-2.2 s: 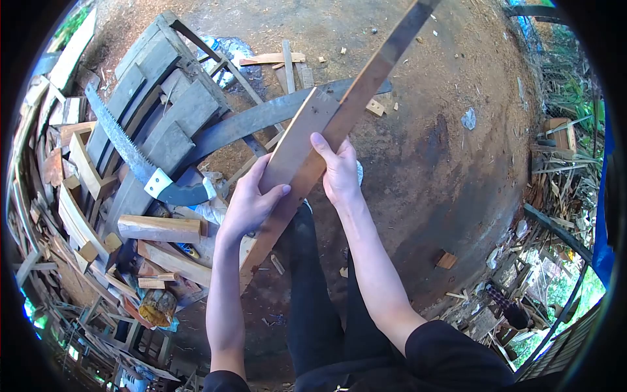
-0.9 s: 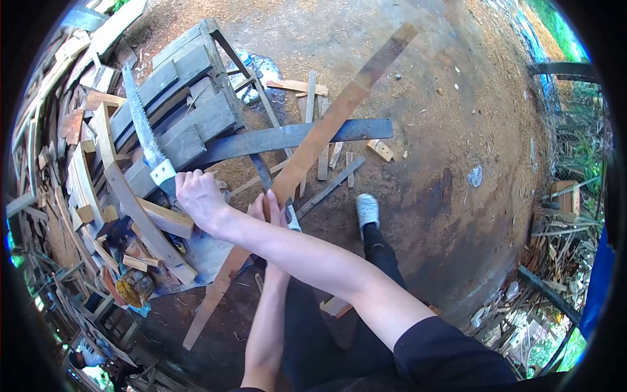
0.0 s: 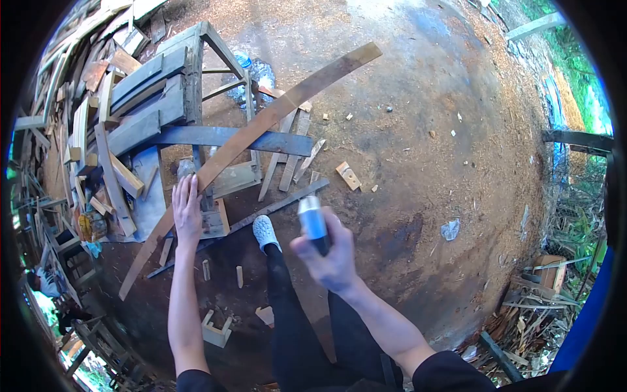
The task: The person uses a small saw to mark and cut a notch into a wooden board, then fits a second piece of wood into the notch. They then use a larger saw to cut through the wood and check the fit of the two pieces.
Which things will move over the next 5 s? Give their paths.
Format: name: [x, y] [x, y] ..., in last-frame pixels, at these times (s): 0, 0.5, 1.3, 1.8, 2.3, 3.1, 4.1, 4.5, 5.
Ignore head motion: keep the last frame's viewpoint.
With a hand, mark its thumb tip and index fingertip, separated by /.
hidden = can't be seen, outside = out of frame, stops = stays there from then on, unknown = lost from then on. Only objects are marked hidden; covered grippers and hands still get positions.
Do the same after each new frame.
pruning saw with black handle: [310, 201] [349, 158] [347, 164] [359, 178] [354, 184] [352, 183] [345, 174] [342, 170] [334, 153]
long thin brown board: [211, 171] [211, 179] [221, 154] [232, 155] [244, 153] [252, 145] [249, 151] stops
left hand: [197, 197]/[194, 176] [188, 210]/[187, 188] [222, 163]/[221, 146] [231, 170]/[231, 149] [249, 152]/[232, 137] [274, 109]/[269, 123] [275, 109]/[272, 126] stops
right hand: [290, 239]/[307, 227] [369, 225]/[361, 228] [358, 221]/[352, 223] [371, 223]/[368, 223] [360, 205]/[355, 205] [356, 203]/[352, 203] unknown

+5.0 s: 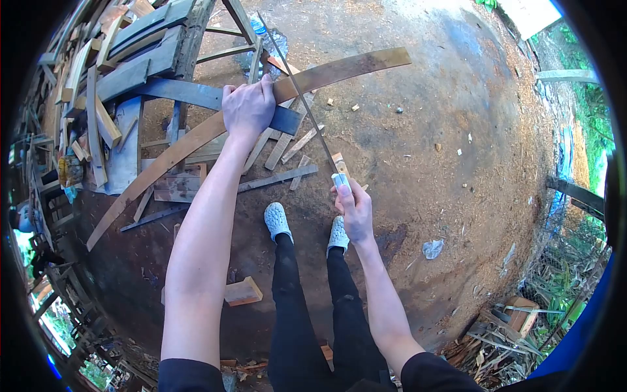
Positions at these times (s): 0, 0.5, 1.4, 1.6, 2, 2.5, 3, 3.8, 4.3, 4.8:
pruning saw with black handle: [321, 137] [331, 165] [320, 137] [319, 142] [327, 154] [326, 153] [317, 131] [317, 132] [309, 111] [329, 173]
right hand: [340, 186]/[334, 192] [353, 218]/[346, 225] [339, 181]/[336, 189] [332, 179]/[330, 185] [352, 210]/[345, 214] [345, 209]/[341, 215] [336, 180]/[332, 190] [339, 184]/[334, 193] [329, 156]/[329, 170] [351, 228]/[348, 229]

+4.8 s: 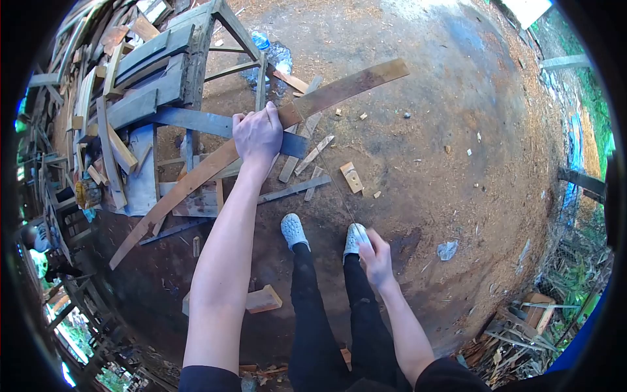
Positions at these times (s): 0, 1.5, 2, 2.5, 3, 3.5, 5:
pruning saw with black handle: [338, 191] [320, 157] [347, 219] [321, 163] [312, 126] [314, 151] [317, 138]
right hand: [360, 242]/[358, 242] [337, 204]/[342, 210] [366, 269]/[367, 265] [335, 210]/[338, 217] [328, 154]/[334, 181] [324, 183]/[331, 205] [331, 174]/[335, 199]

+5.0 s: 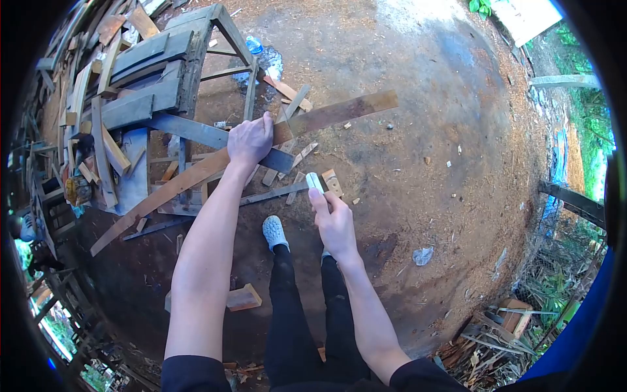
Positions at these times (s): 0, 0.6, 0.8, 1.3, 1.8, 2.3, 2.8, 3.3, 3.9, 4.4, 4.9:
pruning saw with black handle: [303, 157] [288, 187] [289, 184] [289, 229] [280, 217] [281, 174] [287, 201] [295, 239] [300, 240] [290, 179] [296, 187]
long thin brown board: [230, 155] [223, 171] stops
left hand: [268, 113]/[264, 132] [267, 134]/[263, 142] stops
right hand: [313, 190]/[316, 212] [300, 220]/[305, 237] [302, 211]/[306, 231] [326, 284]/[327, 293] [311, 259]/[315, 273] [296, 202]/[301, 222] [315, 247]/[319, 265] [320, 291]/[325, 303] [317, 287]/[323, 293] [296, 215]/[302, 232] [302, 217]/[305, 235]

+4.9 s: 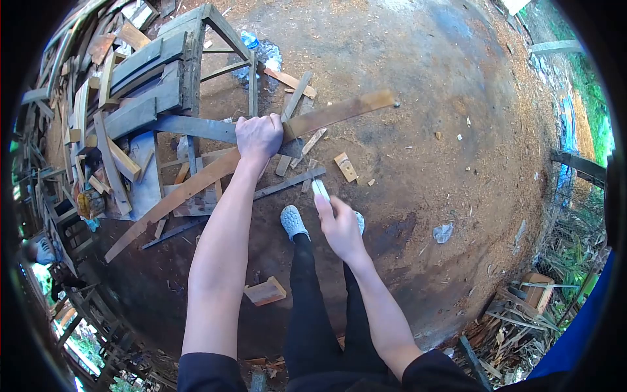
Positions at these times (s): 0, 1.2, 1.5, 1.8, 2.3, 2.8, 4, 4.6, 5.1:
pruning saw with black handle: [309, 165] [411, 119] [381, 94] [367, 89] stops
long thin brown board: [235, 159] [232, 149] [268, 100] [289, 103] [247, 114] [224, 130] [210, 164] [214, 161] [218, 159]
short brown board piece: hidden [313, 117] [313, 117] [313, 117] [316, 100] [312, 63] [341, 126] [293, 128] [285, 123]
left hand: [273, 116]/[270, 131] [279, 104]/[272, 121] [286, 76]/[283, 98] [269, 86]/[275, 98] [276, 99]/[276, 108] [276, 110]/[260, 98] [281, 114]/[281, 108] [293, 152]/[286, 114] [283, 145]/[277, 110]
right hand: [318, 197]/[323, 216] [406, 162]/[401, 174] [376, 123]/[387, 124] [335, 122]/[343, 114] [314, 100]/[314, 105] [312, 57]/[305, 68] [336, 119]/[342, 130] [293, 131]/[291, 137] [303, 130]/[305, 108]

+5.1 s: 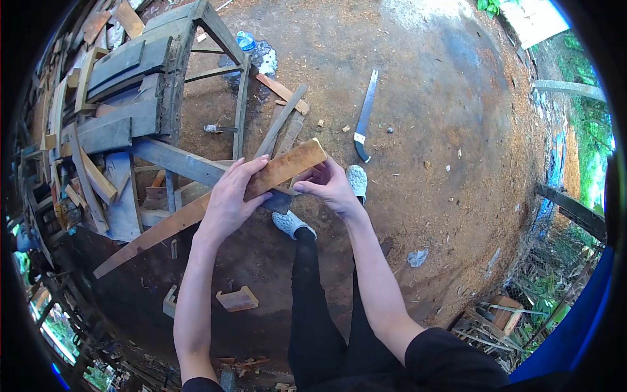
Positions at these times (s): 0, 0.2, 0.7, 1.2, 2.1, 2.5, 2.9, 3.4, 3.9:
pruning saw with black handle: [364, 117] [364, 117] [364, 117] [364, 117] [364, 117] [364, 117] [364, 117] [365, 117] [378, 119]
long thin brown board: [199, 210] [198, 210] [189, 214] [187, 209] [192, 207] [206, 205] [239, 188] [244, 180] [234, 186]
short brown board piece: [274, 174] [270, 174] [252, 192] [268, 251] [200, 218] [208, 199] [224, 197] [230, 196] [228, 193]
left hand: [270, 197]/[267, 159] [258, 198]/[258, 161] [249, 205]/[240, 178] [267, 256]/[255, 239] [195, 225]/[189, 208] [220, 212]/[197, 188] [235, 215]/[204, 190] [240, 213]/[214, 187] [237, 207]/[213, 185]
right hand: [294, 186]/[298, 153] [294, 177]/[294, 144] [299, 173]/[301, 150] [296, 156]/[294, 144] [288, 156]/[296, 143] [291, 153]/[297, 143] [349, 137]/[363, 139] [352, 145]/[368, 149] [371, 143]/[379, 144]

